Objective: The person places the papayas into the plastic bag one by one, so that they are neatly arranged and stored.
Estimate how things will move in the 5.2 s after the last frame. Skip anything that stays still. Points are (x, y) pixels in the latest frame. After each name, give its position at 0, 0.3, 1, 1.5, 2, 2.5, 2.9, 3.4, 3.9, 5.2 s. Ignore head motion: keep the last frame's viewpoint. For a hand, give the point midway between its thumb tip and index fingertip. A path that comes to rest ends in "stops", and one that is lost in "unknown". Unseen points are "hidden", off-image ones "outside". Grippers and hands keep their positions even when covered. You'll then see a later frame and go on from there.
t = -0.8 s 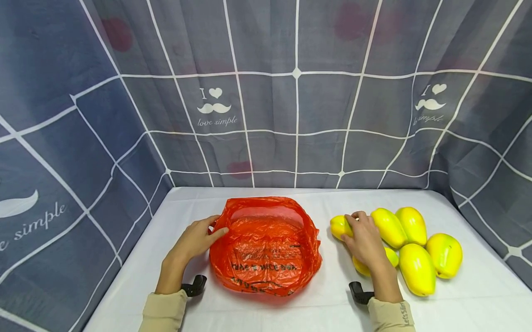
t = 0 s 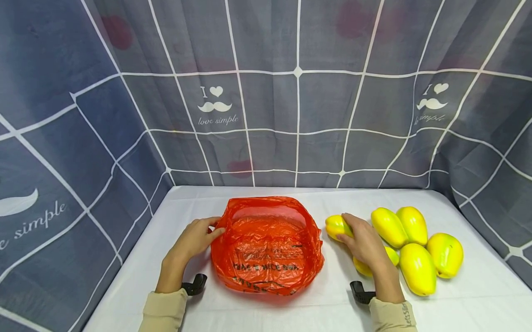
yellow papaya: (341, 228) (340, 227) (338, 220) (312, 223) (286, 227) (257, 210) (247, 216) (247, 220) (247, 221) (252, 219)
right hand: (341, 227) (340, 225) (338, 219) (313, 224) (282, 228) (253, 212) (242, 216) (242, 219) (243, 221) (260, 221)

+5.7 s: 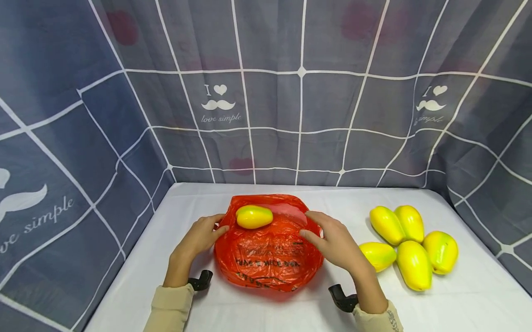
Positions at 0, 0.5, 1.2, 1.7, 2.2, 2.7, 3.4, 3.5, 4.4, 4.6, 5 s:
yellow papaya: (376, 256) (376, 256) (376, 256) (372, 258) (369, 252) (368, 248) (368, 248) (368, 248) (369, 243) (367, 239) (361, 234)
right hand: (301, 225) (329, 236) (362, 242) (364, 255) (361, 246) (363, 242) unknown

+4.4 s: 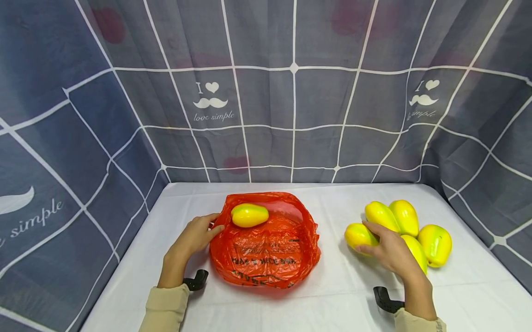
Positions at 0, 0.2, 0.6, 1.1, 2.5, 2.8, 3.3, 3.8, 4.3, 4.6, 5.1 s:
yellow papaya: (363, 239) (362, 234) (356, 230) (338, 228) (304, 235) (302, 236) (297, 238) (291, 239) (274, 234) (255, 232) (246, 230)
right hand: (360, 236) (359, 231) (353, 228) (335, 227) (301, 237) (298, 238) (294, 240) (288, 241) (272, 236) (254, 231) (243, 228)

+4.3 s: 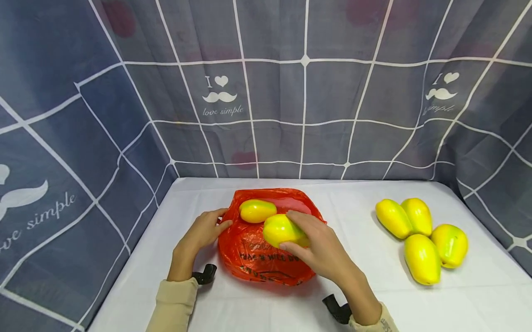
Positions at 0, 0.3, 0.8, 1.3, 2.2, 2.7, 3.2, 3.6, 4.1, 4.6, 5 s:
yellow papaya: (285, 232) (266, 230) (257, 227) (250, 226) (250, 231) stops
right hand: (281, 233) (263, 228) (252, 225) (244, 223) (244, 231) (245, 229) (245, 229) (251, 231) (256, 238) (256, 233) (256, 232)

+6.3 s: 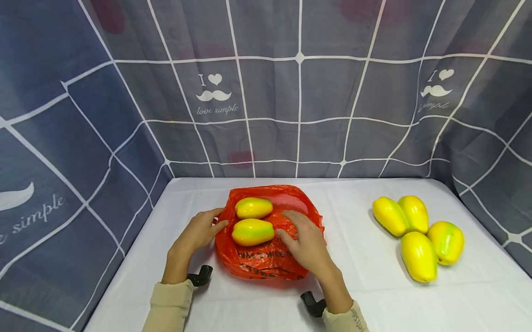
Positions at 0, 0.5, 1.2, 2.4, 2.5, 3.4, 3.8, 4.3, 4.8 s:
right hand: (278, 224) (302, 219) (340, 218) (381, 222) (389, 225) (416, 240) (411, 243) (409, 247) (409, 249)

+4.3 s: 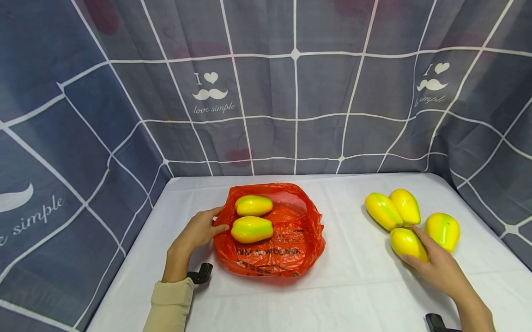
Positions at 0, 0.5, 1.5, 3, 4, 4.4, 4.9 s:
yellow papaya: (410, 247) (410, 248) (398, 238) (311, 216) (279, 229) (265, 238) (254, 242)
right hand: (407, 241) (407, 244) (399, 237) (307, 216) (272, 229) (258, 239) (252, 243)

